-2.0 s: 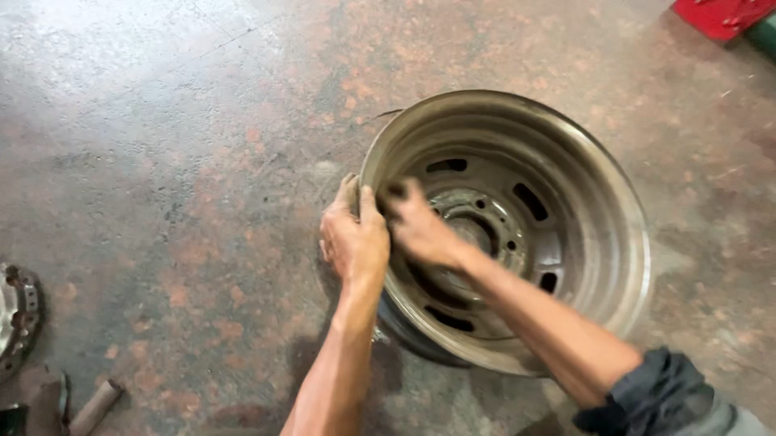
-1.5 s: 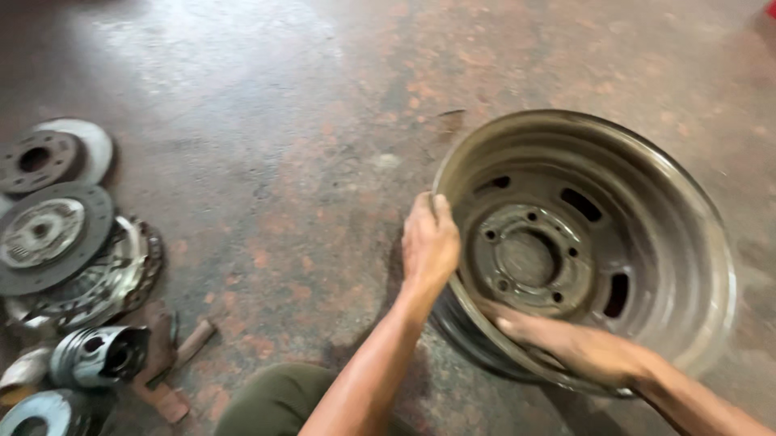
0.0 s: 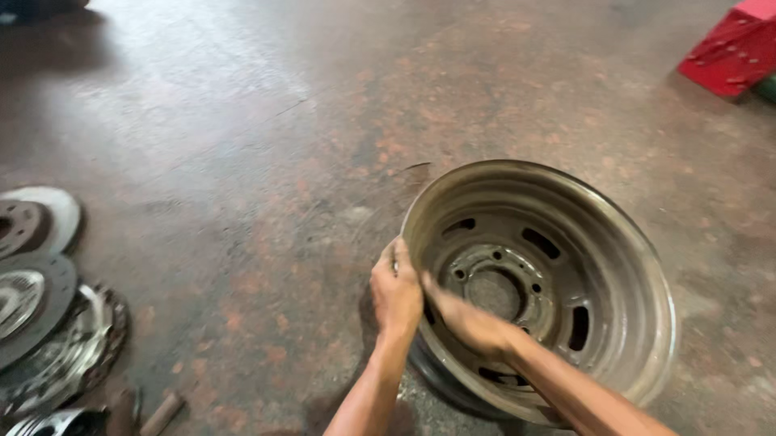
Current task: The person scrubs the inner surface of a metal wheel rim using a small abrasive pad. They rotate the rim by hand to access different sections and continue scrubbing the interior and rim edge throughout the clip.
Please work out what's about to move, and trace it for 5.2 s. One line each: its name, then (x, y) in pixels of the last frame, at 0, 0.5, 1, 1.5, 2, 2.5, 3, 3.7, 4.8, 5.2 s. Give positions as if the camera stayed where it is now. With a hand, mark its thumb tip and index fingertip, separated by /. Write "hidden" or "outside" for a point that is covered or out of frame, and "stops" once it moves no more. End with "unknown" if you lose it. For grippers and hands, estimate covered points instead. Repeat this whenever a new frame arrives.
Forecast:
metal wheel rim: (531, 293) (552, 290) (541, 285) (551, 298) (565, 301) (562, 299) (573, 303) (550, 288) (533, 279) (546, 284)
left hand: (398, 240)/(397, 238) (420, 239)/(412, 234) (410, 265)/(401, 259) (428, 241)/(423, 238) (437, 261)/(429, 258) (435, 257)/(425, 251) (442, 280)/(429, 274) (432, 224)/(424, 233) (415, 248)/(414, 242) (423, 246)/(418, 239)
right hand: (429, 278)/(417, 277) (443, 261)/(424, 261) (438, 253)/(426, 257) (447, 259)/(438, 251) (444, 251)/(446, 238) (459, 244)/(449, 234) (453, 248)/(458, 236) (443, 232)/(451, 217) (474, 329)/(453, 317) (448, 264)/(441, 254)

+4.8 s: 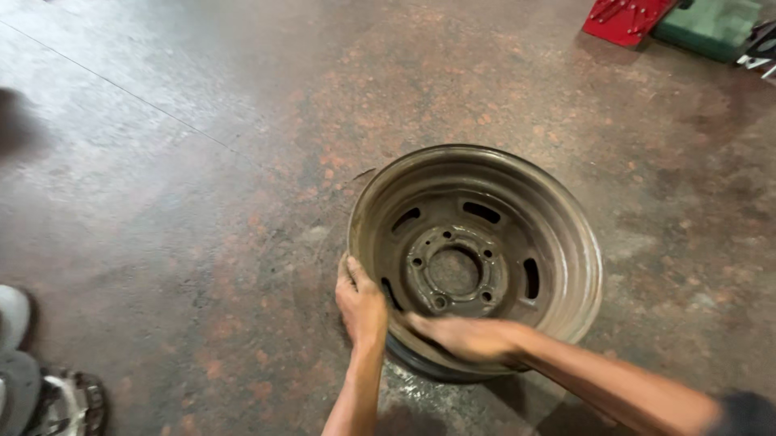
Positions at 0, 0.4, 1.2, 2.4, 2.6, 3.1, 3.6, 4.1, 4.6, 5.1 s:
small brown abrasive pad: (398, 319) hidden hidden hidden (452, 344) (409, 297) (373, 257) (374, 237) (375, 237) (380, 264)
left hand: (350, 259)/(352, 251) (357, 255)/(354, 248) (346, 256)/(343, 250) (398, 300)/(376, 292) (355, 262)/(344, 261) (351, 257)/(350, 249) (345, 254)/(354, 246) (343, 255)/(348, 247) (346, 249)/(345, 242) (349, 252)/(352, 242)
right hand: (426, 323)/(407, 314) (389, 264)/(384, 254) (412, 317)/(391, 298) (398, 293)/(392, 279) (466, 333)/(443, 338) (387, 287)/(381, 281) (373, 267)/(374, 255) (371, 250)/(373, 231) (383, 256)/(373, 237) (372, 249)/(363, 249)

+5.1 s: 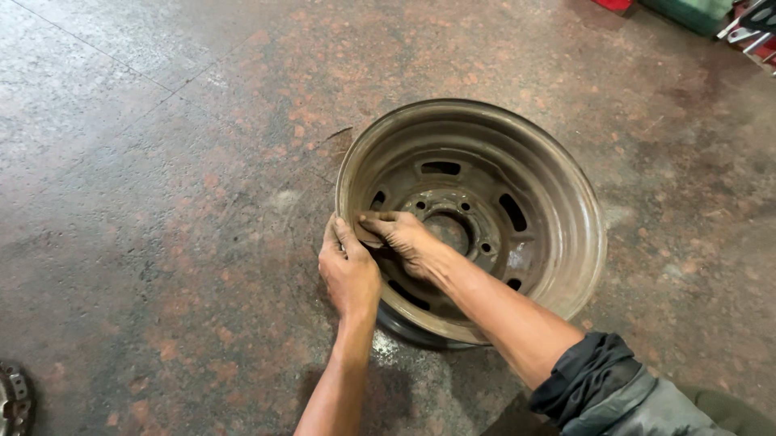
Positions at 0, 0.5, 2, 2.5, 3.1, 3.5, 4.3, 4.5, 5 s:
metal wheel rim: (466, 225) (462, 217) (448, 215) (461, 216) (483, 234) (490, 238) (464, 226) (472, 220) (474, 225)
small brown abrasive pad: (370, 233) (377, 235) (384, 258) (377, 183) (463, 315) (383, 223) (398, 292) (376, 205) (395, 271)
left hand: (339, 219)/(341, 209) (337, 218)/(338, 210) (325, 214)/(326, 208) (340, 226)/(331, 220) (357, 227)/(348, 226) (354, 222)/(349, 218) (336, 215)/(332, 213) (340, 215)/(334, 214) (344, 220)/(341, 219)
right hand: (361, 217)/(351, 218) (368, 241)/(364, 235) (378, 268)/(376, 271) (377, 167)/(384, 169) (462, 326)/(451, 321) (376, 237)/(374, 234) (399, 291)/(391, 287) (372, 202)/(367, 199) (397, 282)/(394, 281)

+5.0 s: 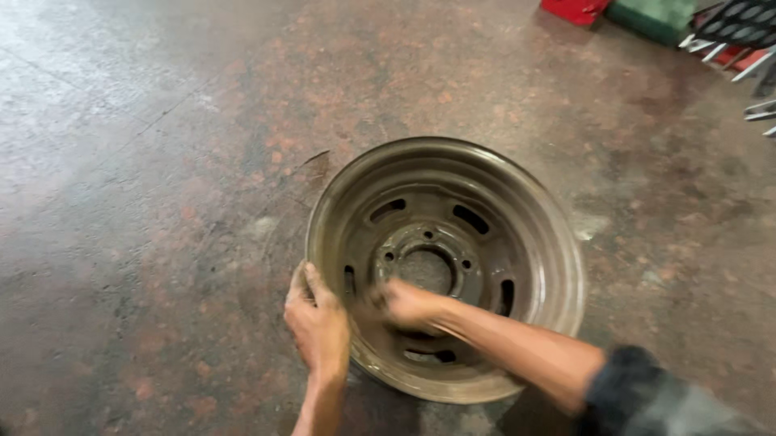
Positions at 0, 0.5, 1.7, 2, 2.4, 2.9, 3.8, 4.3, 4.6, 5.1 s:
metal wheel rim: (441, 269) (443, 269) (429, 267) (440, 257) (440, 257) (427, 268) stops
small brown abrasive pad: (369, 308) (352, 267) (414, 266) (444, 241) (504, 201) (470, 149) (374, 160) (363, 169) (424, 144) (409, 147)
left hand: (310, 270)/(309, 264) (312, 267)/(310, 261) (323, 260)/(301, 241) (455, 248)/(452, 254) (418, 301)/(400, 283) (332, 264)/(288, 248) (325, 260)/(295, 247) (320, 260)/(290, 247) (322, 258)/(289, 248) (309, 264)/(288, 250)
right hand: (371, 320)/(368, 318) (354, 285)/(349, 279) (411, 268)/(408, 250) (455, 242)/(453, 240) (512, 203)/(509, 186) (483, 161)/(469, 148) (388, 164)/(371, 152) (389, 167)/(365, 164) (435, 150)/(416, 139) (429, 155)/(413, 144)

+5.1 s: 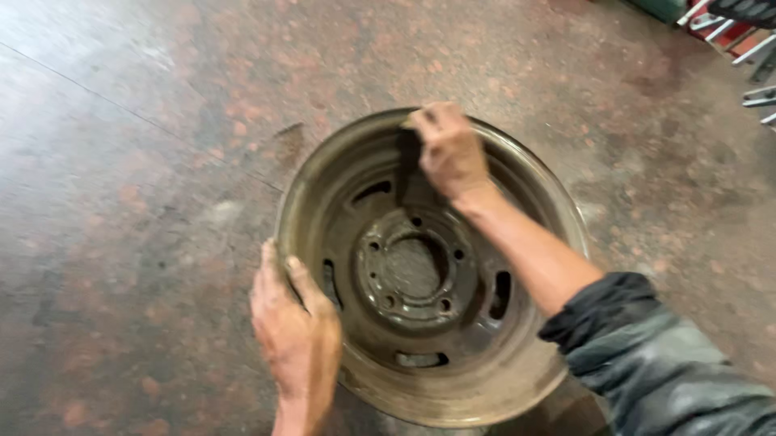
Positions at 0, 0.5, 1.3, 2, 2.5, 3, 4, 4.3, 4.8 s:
metal wheel rim: (429, 266) (430, 272) (423, 267) (426, 269) (427, 274) (430, 264) (452, 276) (444, 276) (432, 273)
small brown abrasive pad: (410, 122) (325, 169) (332, 147) (304, 195) (340, 151) (296, 218) (345, 295) (310, 235) (303, 217)
left hand: (293, 260)/(267, 241) (283, 260)/(271, 242) (246, 267)/(269, 241) (257, 261)/(276, 240) (265, 264)/(275, 245) (249, 260)/(269, 238) (259, 274)/(287, 232) (256, 276)/(282, 235) (235, 274)/(270, 238)
right hand: (432, 132)/(414, 119) (355, 177)/(321, 158) (343, 144)/(315, 152) (340, 165)/(313, 165) (364, 153)/(345, 139) (326, 228)/(290, 211) (332, 313)/(333, 295) (299, 252)/(303, 246) (286, 220)/(301, 227)

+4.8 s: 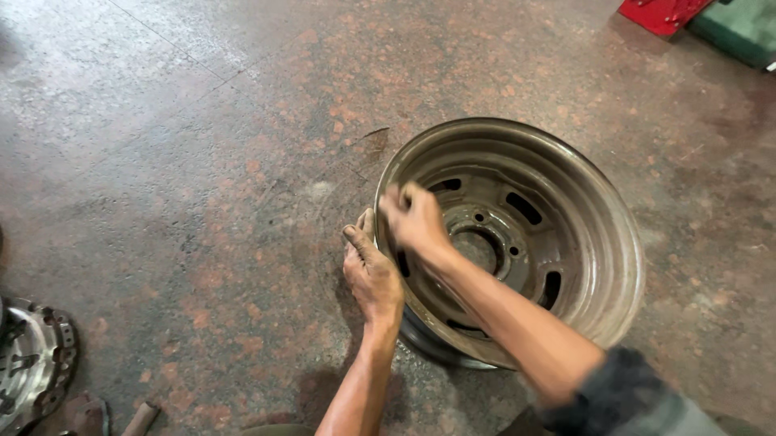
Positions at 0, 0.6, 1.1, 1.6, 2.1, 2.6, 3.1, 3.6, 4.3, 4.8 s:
metal wheel rim: (502, 243) (505, 250) (517, 254) (511, 256) (507, 263) (506, 256) (504, 249) (498, 241) (497, 240) (490, 245)
small brown abrasive pad: (392, 199) (422, 292) (460, 310) (437, 293) (398, 241) (395, 216) (394, 214) (388, 203) (422, 283) (396, 253)
left hand: (349, 226)/(368, 209) (367, 225)/(376, 211) (387, 259)/(384, 259) (377, 246)/(385, 280) (371, 241)/(380, 278) (365, 237)/(373, 255) (367, 230)/(377, 266) (363, 227)/(367, 284) (365, 221)/(369, 280) (360, 232)/(369, 287)
right hand: (379, 199)/(388, 207) (413, 296)/(415, 291) (441, 317)/(461, 315) (429, 309)/(430, 302) (391, 246)/(397, 248) (383, 221)/(399, 229) (383, 205)/(387, 210) (373, 214)/(381, 218) (414, 298)/(419, 290) (386, 261)/(406, 262)

